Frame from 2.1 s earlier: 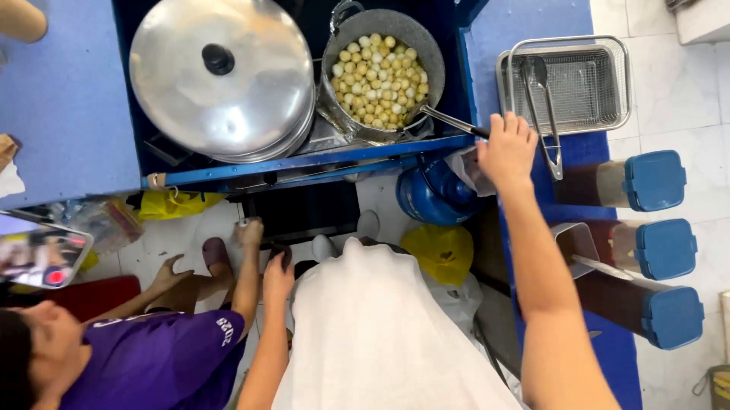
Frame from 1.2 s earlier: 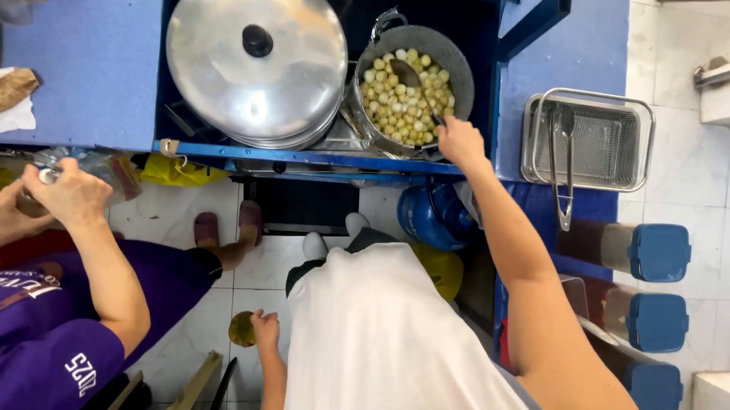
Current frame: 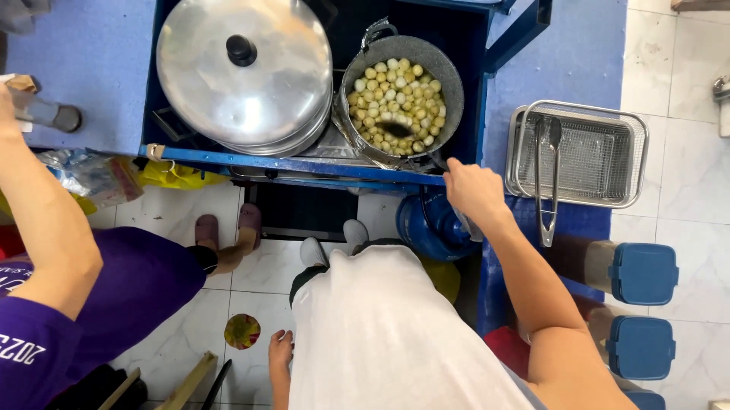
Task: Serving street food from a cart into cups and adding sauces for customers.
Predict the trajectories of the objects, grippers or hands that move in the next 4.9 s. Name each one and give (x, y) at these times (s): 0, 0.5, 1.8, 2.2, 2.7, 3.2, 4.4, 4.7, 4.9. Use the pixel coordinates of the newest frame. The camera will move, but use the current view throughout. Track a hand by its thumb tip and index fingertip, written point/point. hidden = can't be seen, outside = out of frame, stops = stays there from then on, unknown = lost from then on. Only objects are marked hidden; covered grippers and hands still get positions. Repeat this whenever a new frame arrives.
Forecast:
metal ladle with black handle: (420, 146) (448, 125) (431, 126) (436, 80) (427, 117) (453, 98) (419, 116) (441, 97) (456, 107)
left hand: (289, 330)/(283, 329) (283, 316)/(279, 315) (292, 319)/(288, 318) (285, 321)/(281, 320) (293, 326)/(288, 326) (285, 315)/(281, 314) (292, 320)/(288, 320) (289, 316)/(285, 315) (287, 310)/(283, 310)
right hand: (447, 171)/(456, 177) (483, 154)/(481, 153) (455, 158)/(461, 162) (452, 108)/(454, 108) (456, 144)/(455, 148) (463, 129)/(463, 127) (427, 143)/(432, 145) (469, 130)/(474, 129) (500, 129)/(494, 125)

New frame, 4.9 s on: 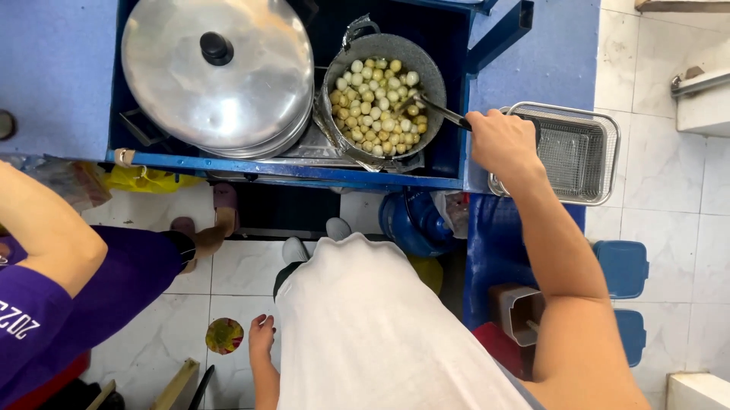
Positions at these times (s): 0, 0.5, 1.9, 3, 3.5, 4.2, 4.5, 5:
metal ladle with black handle: (437, 109) (428, 116) (426, 114) (420, 112) (412, 109) (419, 128) (404, 95) (395, 139)
right hand: (481, 132)/(475, 128) (463, 140)/(459, 133) (448, 146)/(444, 136) (456, 139)/(446, 130) (445, 126)/(445, 117) (465, 119)/(450, 110) (443, 107)/(436, 98) (438, 142)/(428, 132)

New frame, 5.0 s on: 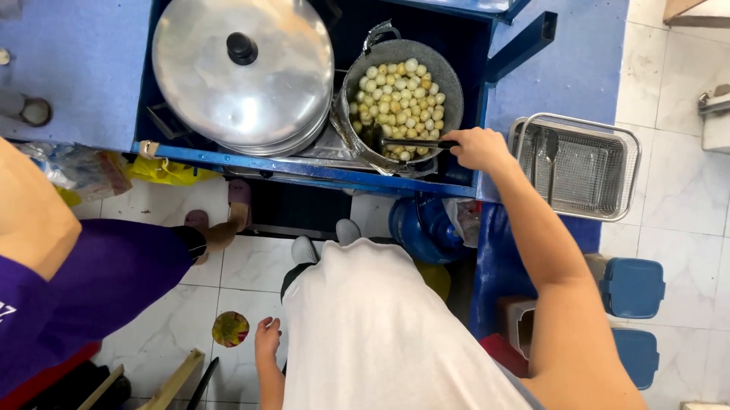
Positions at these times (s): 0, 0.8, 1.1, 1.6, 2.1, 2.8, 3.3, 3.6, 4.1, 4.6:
metal ladle with black handle: (411, 142) (417, 121) (415, 88) (445, 125) (426, 155) (421, 98) (421, 133) (452, 140) (441, 146) (458, 167)
left hand: (276, 317)/(272, 316) (275, 318)/(271, 317) (278, 320)/(273, 320) (278, 316)/(274, 315) (275, 308)/(270, 307) (279, 320)/(274, 319) (278, 304)/(273, 303) (276, 305)/(272, 300) (266, 300)/(275, 294) (248, 227)/(256, 239)
right hand: (453, 147)/(444, 137) (454, 143)/(450, 132) (430, 115)/(431, 110) (482, 152)/(479, 145) (459, 172)/(456, 164) (430, 125)/(432, 126) (449, 169)/(450, 156) (487, 169)/(486, 157) (455, 170)/(460, 152) (330, 197)/(338, 161)

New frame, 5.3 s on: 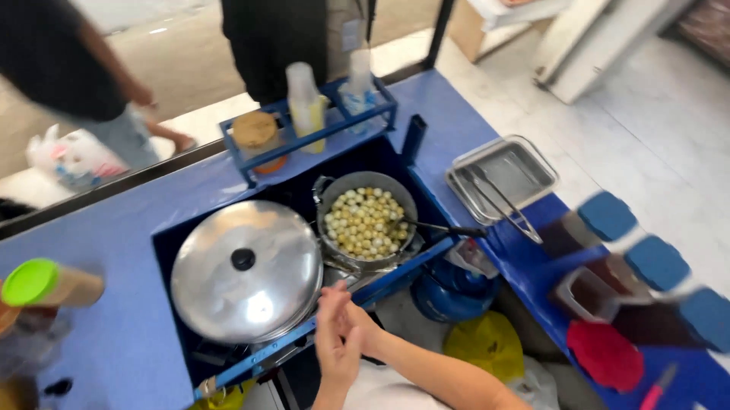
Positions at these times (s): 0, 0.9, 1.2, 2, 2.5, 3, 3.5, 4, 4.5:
left hand: (354, 324)/(338, 290) (378, 293)/(389, 321) (389, 291)/(383, 282) (435, 233)/(435, 244) (412, 219)/(411, 230) (433, 221)/(439, 240) (459, 233)/(430, 202) (462, 229)/(444, 204) (446, 238)/(444, 224)
right hand: (336, 290)/(321, 291) (451, 282)/(440, 267) (464, 269)/(450, 257) (387, 287)/(381, 272) (392, 272)/(384, 260) (423, 265)/(420, 269) (498, 260)/(485, 199) (468, 233)/(439, 230) (453, 224)/(436, 215)

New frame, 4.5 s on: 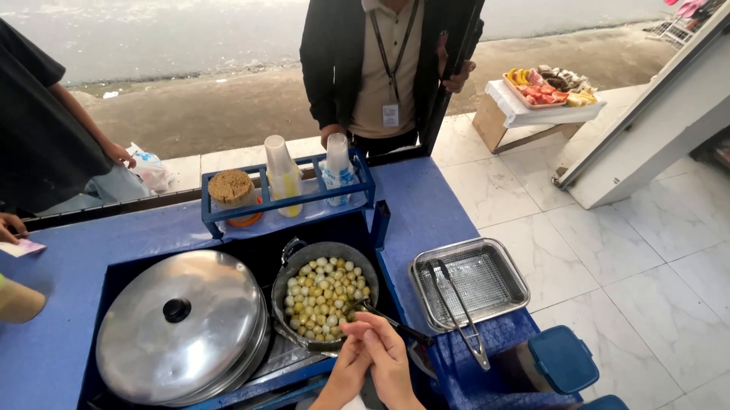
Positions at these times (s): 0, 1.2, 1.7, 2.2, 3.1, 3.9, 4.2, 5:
left hand: (371, 340)/(378, 322) (374, 350)/(374, 332) (340, 321)/(355, 315) (388, 356)/(386, 321) (374, 346)/(367, 372) (378, 355)/(387, 346) (357, 345)/(372, 338) (327, 395)/(377, 308)
right hand: (367, 329)/(354, 314) (363, 328)/(347, 320) (324, 363)/(330, 316) (394, 330)/(374, 295) (363, 338)/(354, 313) (344, 353)/(339, 331) (371, 343)/(365, 330) (329, 396)/(343, 375)

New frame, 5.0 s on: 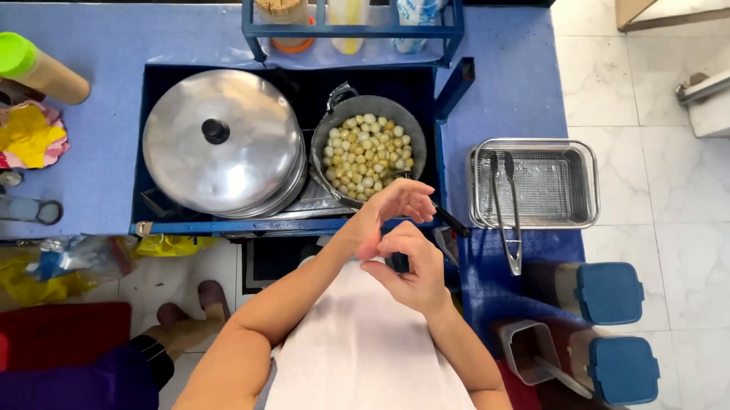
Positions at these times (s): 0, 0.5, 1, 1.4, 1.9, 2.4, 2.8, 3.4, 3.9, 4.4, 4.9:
tall stack of clear cups in yellow-printed sleeve: (348, 20) (348, 20) (348, 20) (348, 20) (348, 20) outside outside outside outside hidden hidden
small bunch of nested clear plastic cups: hidden hidden hidden hidden hidden hidden outside outside (358, 156) (394, 231) (392, 236)
left hand: (358, 256)/(430, 186) (358, 256)/(427, 187) (368, 241)/(425, 186) (394, 226)/(429, 187) (337, 94)/(341, 96) outside outside (345, 10)/outside (369, 155)/(380, 139) (402, 252)/(407, 224) (391, 255)/(388, 232)
right hand: (361, 260)/(380, 246) (357, 254)/(373, 243) (361, 247)/(375, 241) (371, 237)/(387, 238) (423, 128)/(414, 155) outside outside outside (396, 156)/(388, 153) (430, 240)/(426, 240) (420, 248)/(416, 251)

